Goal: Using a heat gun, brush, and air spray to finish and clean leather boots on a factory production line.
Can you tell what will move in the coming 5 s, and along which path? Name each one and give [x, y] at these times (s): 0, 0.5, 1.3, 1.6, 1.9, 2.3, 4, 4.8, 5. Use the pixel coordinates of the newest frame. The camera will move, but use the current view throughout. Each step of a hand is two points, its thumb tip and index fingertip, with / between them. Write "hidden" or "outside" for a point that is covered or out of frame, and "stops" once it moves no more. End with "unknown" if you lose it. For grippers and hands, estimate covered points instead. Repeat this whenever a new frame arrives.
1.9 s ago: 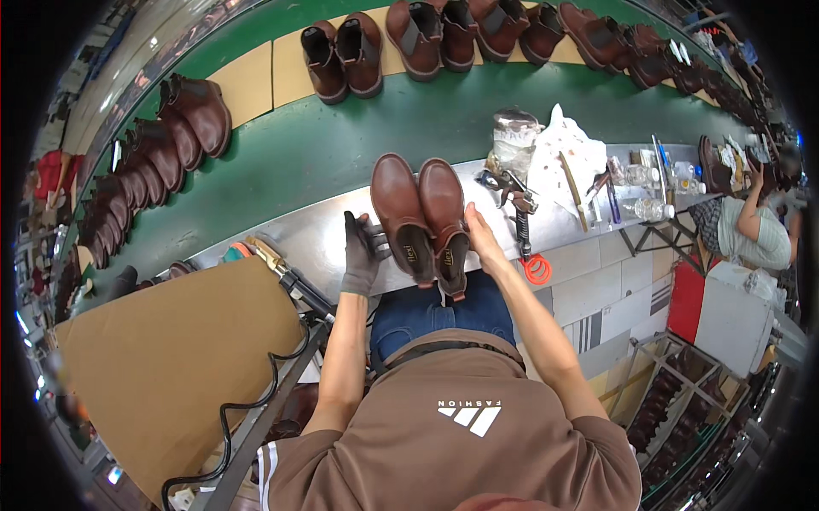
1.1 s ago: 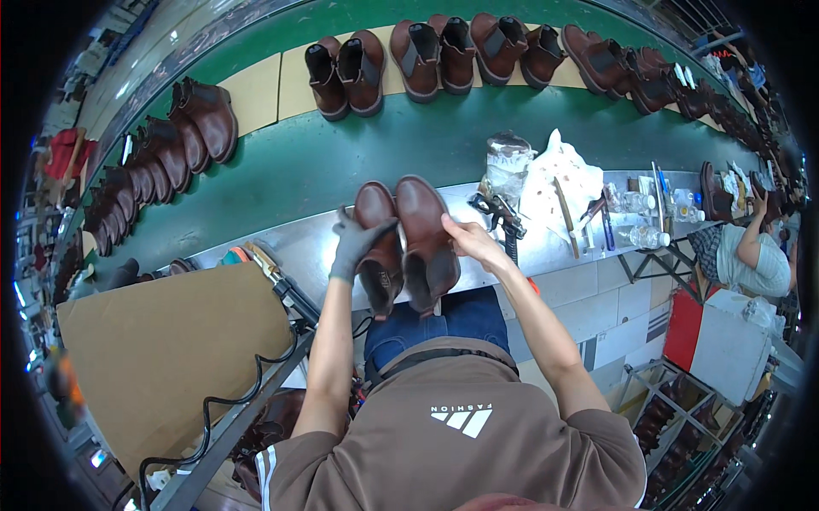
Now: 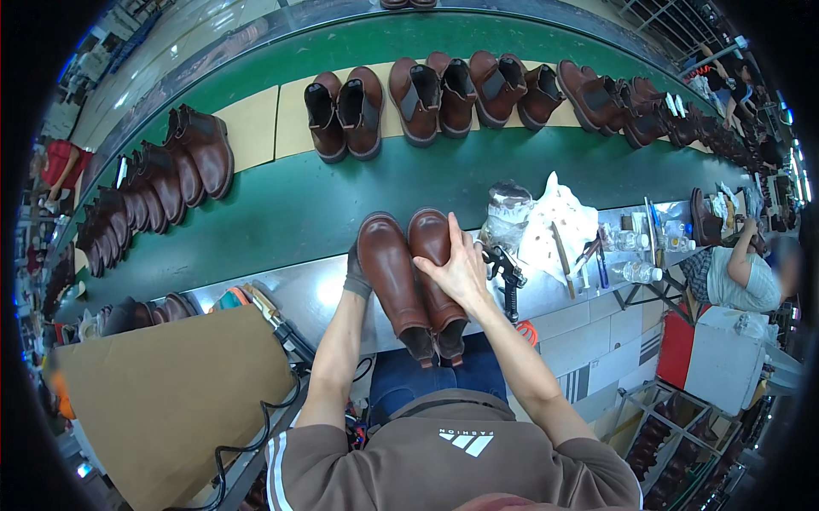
brown leather ankle boot: [393, 281] [407, 283] [413, 282] [412, 282] [410, 285] [408, 292] [388, 264] [398, 279] [398, 273]
brown leather ankle boot: [436, 281] [451, 278] [459, 291] [455, 274] [452, 277] [450, 282] [432, 274] stops
spray gun with wrapped cup: [505, 243] [511, 241] [455, 241] [529, 245] [526, 225] [522, 211] [521, 233] stops
left hand: [377, 234]/[389, 226] [389, 246]/[402, 238] [419, 249]/[425, 237] [415, 247]/[419, 238] [414, 251]/[419, 242] [420, 255]/[421, 251] [375, 222]/[383, 218] [409, 238]/[435, 228] [404, 270]/[436, 253]
right hand: [428, 264]/[464, 216] [498, 281]/[505, 277] [456, 317]/[462, 287] [496, 304]/[507, 319] [500, 282]/[509, 299] [510, 268]/[521, 287] [501, 276]/[506, 279] [450, 284]/[449, 274] [474, 301]/[494, 289]

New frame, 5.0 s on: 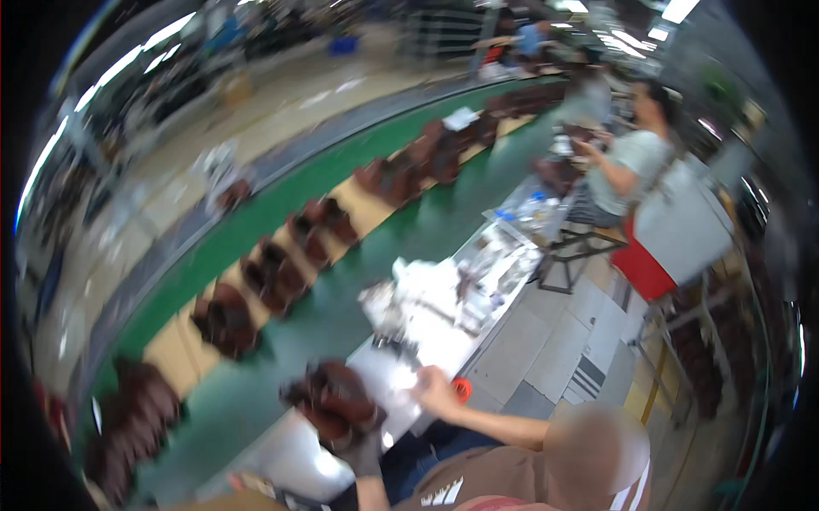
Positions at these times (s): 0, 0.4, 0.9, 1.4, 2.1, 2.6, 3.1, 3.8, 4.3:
brown leather ankle boot: [320, 409] [293, 390] stops
brown leather ankle boot: [348, 393] [314, 363] [314, 369] [317, 376] [320, 388] [314, 379] stops
spray gun with wrapped cup: [389, 326] [386, 322] [369, 386] [329, 411] [341, 396] [327, 371] [315, 392] [398, 381] [334, 340]
left hand: [321, 404]/[338, 379] [299, 411]/[313, 375] [296, 419]/[304, 381] [294, 424]/[300, 388] [294, 422]/[296, 383] [295, 429]/[305, 388] [293, 426]/[295, 385] [293, 425]/[305, 376] [294, 430]/[301, 383]
right hand: [397, 394]/[410, 375] [400, 356]/[407, 355] [430, 421]/[405, 395] [402, 437]/[370, 412] [400, 437]/[377, 411] [379, 421]/[362, 391] [380, 437]/[352, 408] [432, 439]/[413, 409] [372, 404]/[358, 377]

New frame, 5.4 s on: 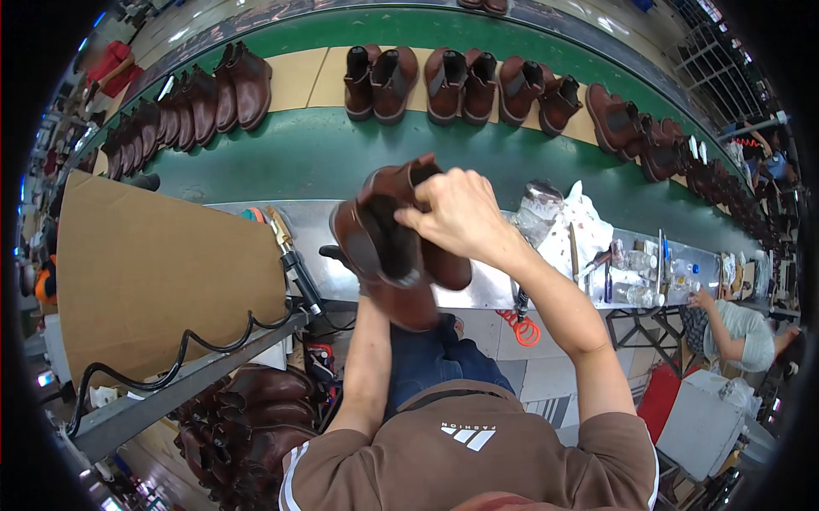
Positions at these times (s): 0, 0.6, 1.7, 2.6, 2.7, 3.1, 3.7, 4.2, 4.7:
brown leather ankle boot: [435, 230] [440, 213] [377, 165] [305, 73] stops
brown leather ankle boot: [388, 259] [390, 229] [336, 191] [266, 80] stops
brown leather ankle boot: [361, 82] [361, 82] [361, 82] [361, 82] [361, 82] [347, 117] [398, 247] [389, 234] [397, 253]
brown leather ankle boot: [393, 83] [393, 83] [393, 83] [393, 83] [393, 83] [390, 128] [439, 237] [434, 243] [452, 257]
spray gun with wrapped cup: [531, 227] [524, 225] [490, 169] [524, 207] [534, 211] stops
left hand: [380, 231]/[380, 199] [399, 243]/[399, 217] [330, 176]/[336, 160] [249, 80]/[248, 68] [313, 72]/[317, 50] [376, 154]/[382, 154] [331, 229]/[369, 232] [346, 220]/[372, 224] [414, 227]/[385, 199]
right hand: [401, 215]/[427, 215] [503, 268]/[508, 265] [470, 253]/[476, 241] [521, 272]/[524, 283] [528, 272]/[530, 283] [543, 262]/[559, 253] [454, 223]/[442, 230] [509, 223]/[476, 229] [441, 229]/[480, 209]

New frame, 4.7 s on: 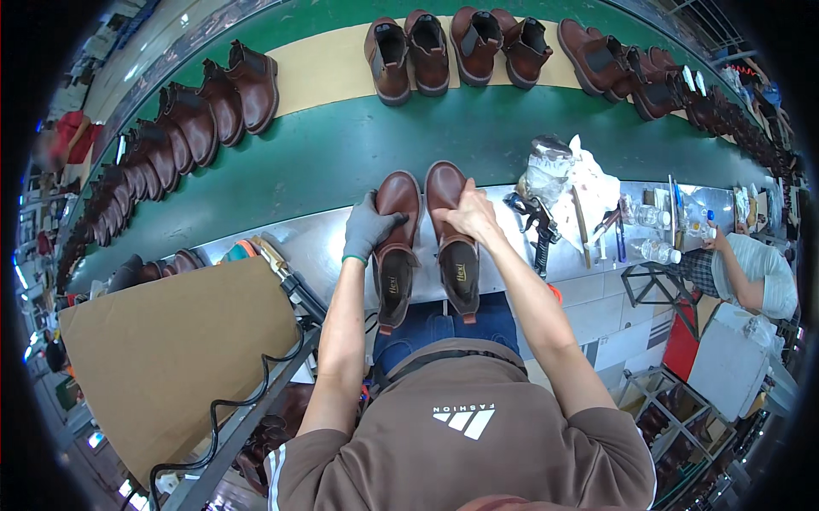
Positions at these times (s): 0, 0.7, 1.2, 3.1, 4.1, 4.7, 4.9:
brown leather ankle boot: [395, 245] [382, 248] [412, 235] [432, 222] [428, 233] [436, 239] [431, 233]
brown leather ankle boot: [453, 238] [506, 246] [462, 232] [477, 208] [474, 231] [487, 232] [480, 230]
spray gun with wrapped cup: [540, 194] [540, 194] [540, 194] [529, 232] [510, 179] [560, 195] [556, 208]
left hand: [406, 219]/[371, 193] [386, 226]/[391, 198] [393, 177]/[410, 168] [422, 175]/[436, 165] [433, 193]/[444, 181] [436, 188]/[445, 180] [436, 185]/[446, 177]
right hand: [434, 216]/[473, 184] [495, 208]/[489, 190] [458, 226]/[498, 179] [494, 305]/[511, 273] [488, 277]/[503, 245] [527, 275]/[537, 281] [531, 287]/[538, 295]

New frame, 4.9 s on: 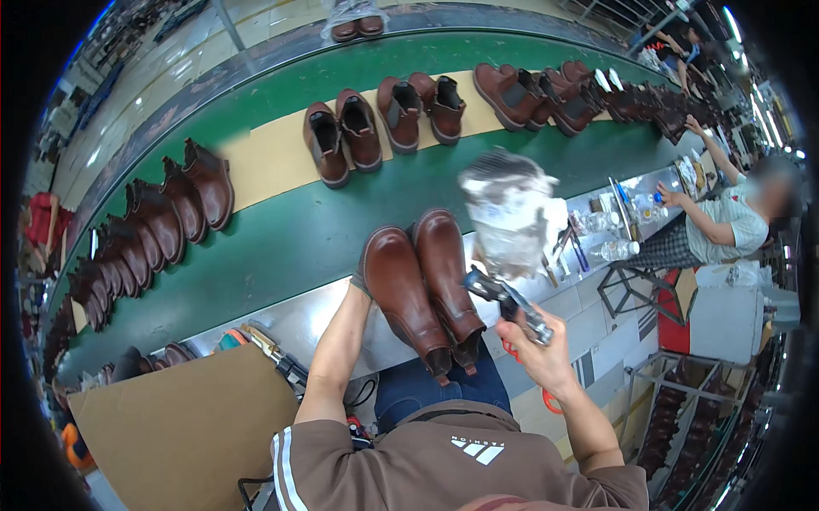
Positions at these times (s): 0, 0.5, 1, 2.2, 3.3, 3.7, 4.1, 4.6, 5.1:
brown leather ankle boot: [403, 296] [402, 298] [400, 293] [376, 295] [379, 305] stops
brown leather ankle boot: [448, 284] [449, 283] [444, 281] [429, 288] [475, 287] [498, 293] [472, 336] [452, 334] [195, 286]
spray gun with wrapped cup: [504, 245] [496, 221] [505, 223] [498, 249] stops
brown-handled brush: [562, 243] [562, 243] [562, 243] [562, 243] [562, 243] [556, 233] [581, 257] [572, 238] [566, 229]
left hand: [399, 252]/[406, 242] [403, 256]/[412, 245] [405, 253]/[410, 246] [315, 250]/[329, 250] [478, 252]/[476, 239] [518, 255]/[502, 227] [516, 304]/[493, 291] [476, 287]/[462, 286] [157, 308]/[171, 284]
right hand: [501, 319]/[509, 324] [504, 304]/[508, 276] [504, 303]/[509, 286] [448, 306]/[451, 276] [563, 254]/[562, 256] [550, 237]/[550, 246] [586, 274]/[579, 265] [574, 260]/[575, 245] [529, 260]/[531, 243]

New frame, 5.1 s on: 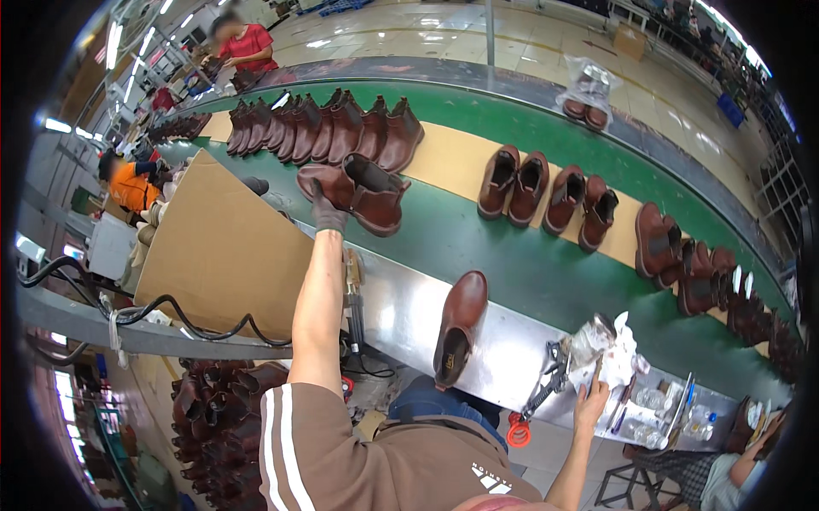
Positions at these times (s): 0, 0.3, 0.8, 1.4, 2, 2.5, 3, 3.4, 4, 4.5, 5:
brown leather ankle boot: [356, 193] [341, 183] [350, 193] [453, 411] [442, 419] [440, 418] [544, 370] [549, 399] [540, 353] [441, 417] [439, 425]
flat wooden stick tool: [595, 374] [601, 375] [610, 419] [550, 440] [513, 447] [505, 444] [619, 432] [613, 418] [598, 383] [580, 366] [580, 366]
left hand: [318, 178]/[340, 175] [297, 172]/[306, 195] [316, 166]/[330, 172] [507, 438]/[510, 415] [496, 458]/[495, 431] [498, 453]/[493, 431] [593, 345]/[580, 326] [585, 356]/[571, 347] [566, 298]/[562, 292] [495, 423]/[491, 407] [495, 435]/[499, 405]
right hand: [586, 392]/[599, 380] [595, 382]/[608, 374] [618, 404]/[618, 403] [516, 471]/[536, 438] [512, 476]/[518, 466] [508, 468]/[514, 459] [605, 409]/[624, 391] [620, 398]/[631, 387] [606, 373]/[620, 368] [612, 406]/[626, 399] [608, 418]/[611, 420]

